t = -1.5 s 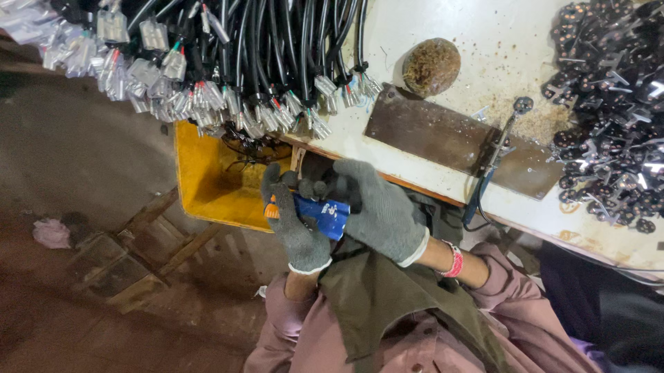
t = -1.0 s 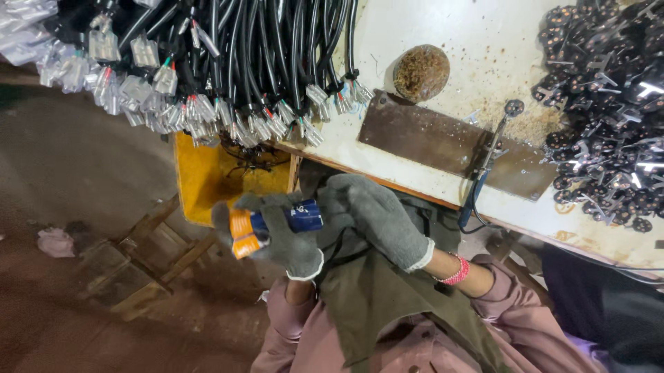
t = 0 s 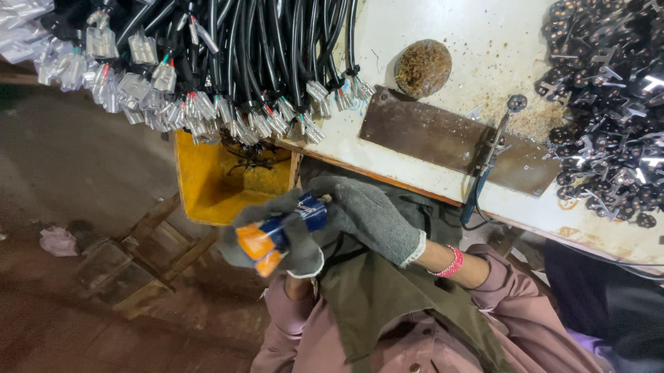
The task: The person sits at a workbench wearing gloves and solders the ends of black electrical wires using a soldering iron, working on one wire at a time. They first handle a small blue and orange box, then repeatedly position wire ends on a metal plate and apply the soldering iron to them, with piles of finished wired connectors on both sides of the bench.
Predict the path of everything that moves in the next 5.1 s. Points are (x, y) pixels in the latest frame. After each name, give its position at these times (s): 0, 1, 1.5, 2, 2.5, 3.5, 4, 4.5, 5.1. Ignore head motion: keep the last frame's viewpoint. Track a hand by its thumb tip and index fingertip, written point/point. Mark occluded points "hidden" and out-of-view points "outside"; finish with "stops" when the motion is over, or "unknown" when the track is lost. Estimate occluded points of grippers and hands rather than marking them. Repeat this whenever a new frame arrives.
blue and orange box: (282, 226) (271, 205) (285, 198) (283, 225) (275, 204) (278, 211) (280, 205) (289, 196) (299, 178)
left hand: (310, 236)/(295, 220) (247, 195)/(237, 177) (256, 182)/(273, 179) (306, 275)/(309, 257) (250, 191)/(235, 172) (276, 209)/(253, 191) (272, 198)/(254, 183) (263, 179)/(264, 160) (281, 155)/(296, 146)
right hand: (334, 218)/(330, 184) (336, 192)/(317, 185) (341, 189)/(322, 183) (333, 193)/(315, 183) (333, 218)/(328, 186) (350, 184)/(322, 179) (336, 220)/(325, 184) (351, 197)/(329, 193) (350, 275)/(329, 178)

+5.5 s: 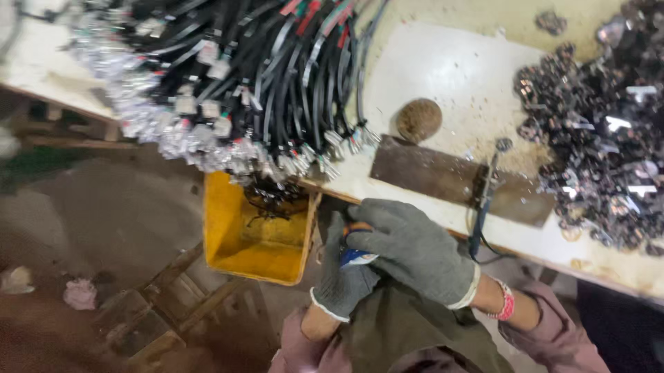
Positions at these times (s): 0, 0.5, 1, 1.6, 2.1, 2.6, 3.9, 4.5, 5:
blue and orange box: (355, 247) (347, 247) (410, 233) hidden hidden hidden hidden hidden hidden
blue-handled soldering iron: (482, 205) (482, 205) (482, 205) (482, 205) (482, 205) (482, 205) (483, 240) (535, 258) (515, 254)
left hand: (320, 213)/(366, 216) (335, 232)/(353, 228) (379, 255)/(366, 220) (380, 237)/(380, 224) (381, 233)/(384, 220) (376, 234)/(379, 219) (482, 244)/(490, 246) (432, 208)/(450, 190) (470, 163)/(479, 152)
right hand: (377, 265)/(354, 240) (354, 284)/(362, 214) (434, 240)/(416, 220) (382, 251)/(375, 238) (394, 242)/(395, 233) (398, 263)/(393, 236) (428, 305)/(459, 262) (510, 246)/(499, 235) (487, 223)/(496, 216)

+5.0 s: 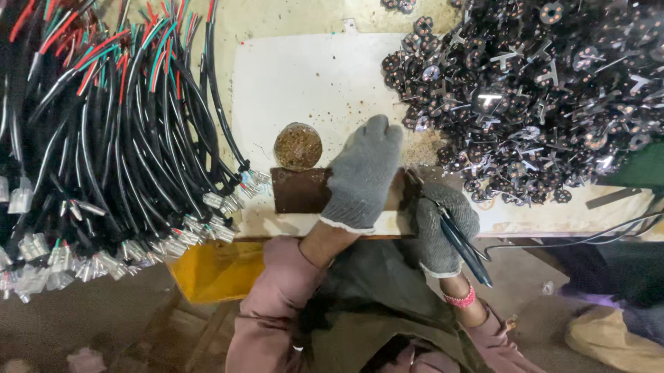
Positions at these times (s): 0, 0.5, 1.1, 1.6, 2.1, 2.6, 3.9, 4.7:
blue-handled soldering iron: (450, 228) (454, 227) (440, 242) (438, 226) (412, 242) (411, 244) (397, 214) (411, 250)
black cable with colored wire ends: hidden hidden hidden (331, 229) (330, 221) (339, 228) (279, 196) (269, 242)
left hand: (387, 154)/(391, 140) (336, 237)/(336, 215) (179, 162)/(153, 153) (299, 254)/(306, 239) (329, 229)/(329, 224) (341, 233)/(341, 224) (295, 179)/(288, 179) (352, 202)/(345, 201)
right hand: (422, 200)/(429, 191) (434, 211)/(427, 195) (401, 221)/(405, 209) (416, 221)/(414, 204) (403, 231)/(397, 225) (366, 234)/(378, 215) (363, 206)/(385, 189) (390, 241)/(392, 226)

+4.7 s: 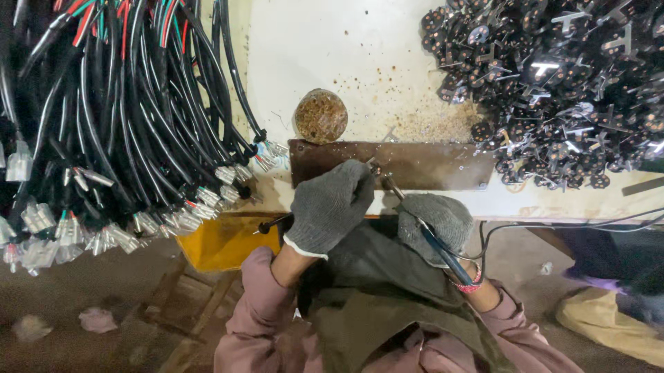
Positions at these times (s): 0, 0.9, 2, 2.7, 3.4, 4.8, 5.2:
blue-handled soldering iron: (427, 232) (424, 229) (419, 231) (428, 228) (491, 254) (390, 225) (419, 220)
black cable with colored wire ends: (282, 219) (287, 217) (283, 218) (284, 220) (286, 216) (288, 228) (321, 212)
right hand: (405, 221)/(409, 207) (396, 219)/(403, 201) (394, 224)/(394, 205) (397, 214)/(401, 200) (469, 237)/(454, 216) (383, 211)/(380, 195) (386, 208)/(392, 188)

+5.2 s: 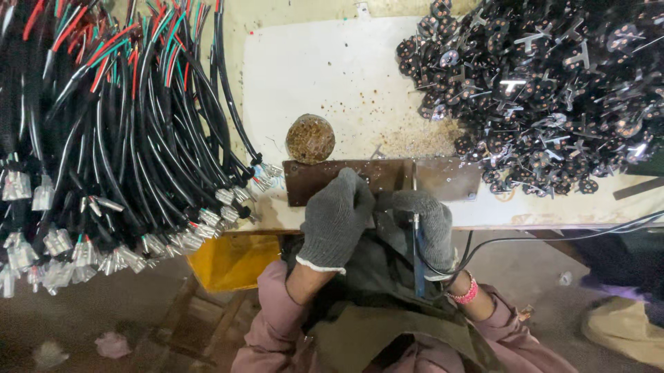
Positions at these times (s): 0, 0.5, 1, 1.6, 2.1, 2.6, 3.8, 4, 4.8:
blue-handled soldering iron: (417, 232) (416, 227) (421, 228) (430, 221) (431, 219) (430, 222) (429, 230) (432, 229) (437, 218)
round black contact disc: hidden (355, 186) (349, 189) (355, 181) (361, 184) (363, 188) (361, 191) (367, 192) (293, 168)
black cable with colored wire ends: (319, 227) (357, 206) (363, 213) (367, 206) (370, 208) (373, 206) (371, 213) (378, 211) (302, 193)
left hand: (368, 186)/(359, 190) (355, 218)/(358, 206) (361, 219)/(362, 212) (360, 210)/(357, 203) (366, 214)/(362, 205) (372, 214)/(370, 208) (368, 220)/(365, 211) (372, 220)/(371, 215) (314, 187)/(310, 182)
right hand: (385, 221)/(389, 202) (390, 228)/(383, 213) (381, 221)/(402, 194) (391, 210)/(409, 190) (385, 211)/(404, 183) (389, 206)/(410, 188) (390, 223)/(411, 195) (396, 213)/(416, 189) (403, 196)/(421, 185)

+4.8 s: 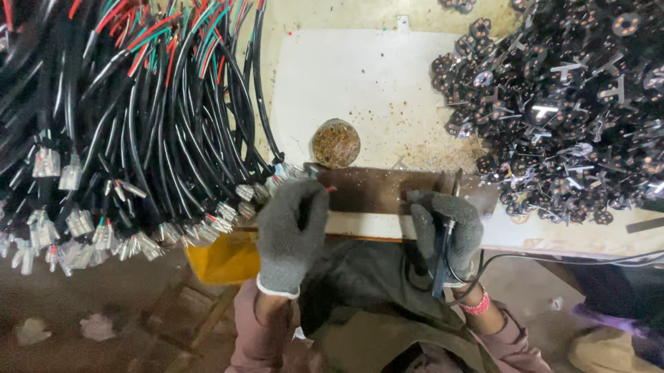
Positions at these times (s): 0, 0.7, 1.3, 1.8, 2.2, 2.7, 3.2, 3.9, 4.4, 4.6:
blue-handled soldering iron: (447, 234) (416, 238) (421, 230) (431, 256) (424, 261) (430, 262) stops
round black contact disc: (309, 171) (383, 202) stops
black cable with colored wire ends: (316, 197) (291, 238) (291, 237) (291, 238) (295, 240) stops
left hand: (329, 192)/(325, 186) (374, 212)/(374, 201) (375, 210)/(373, 200) (378, 208)/(374, 200) (381, 212)/(379, 204) stops
right hand: (415, 208)/(434, 200) (398, 220)/(404, 205) (391, 218)/(406, 196) (408, 239)/(413, 228) (400, 248)/(403, 239) (402, 242)/(408, 231) (406, 252)/(411, 236) (403, 246)/(409, 227) (406, 246)/(411, 232) (406, 248)/(415, 233)

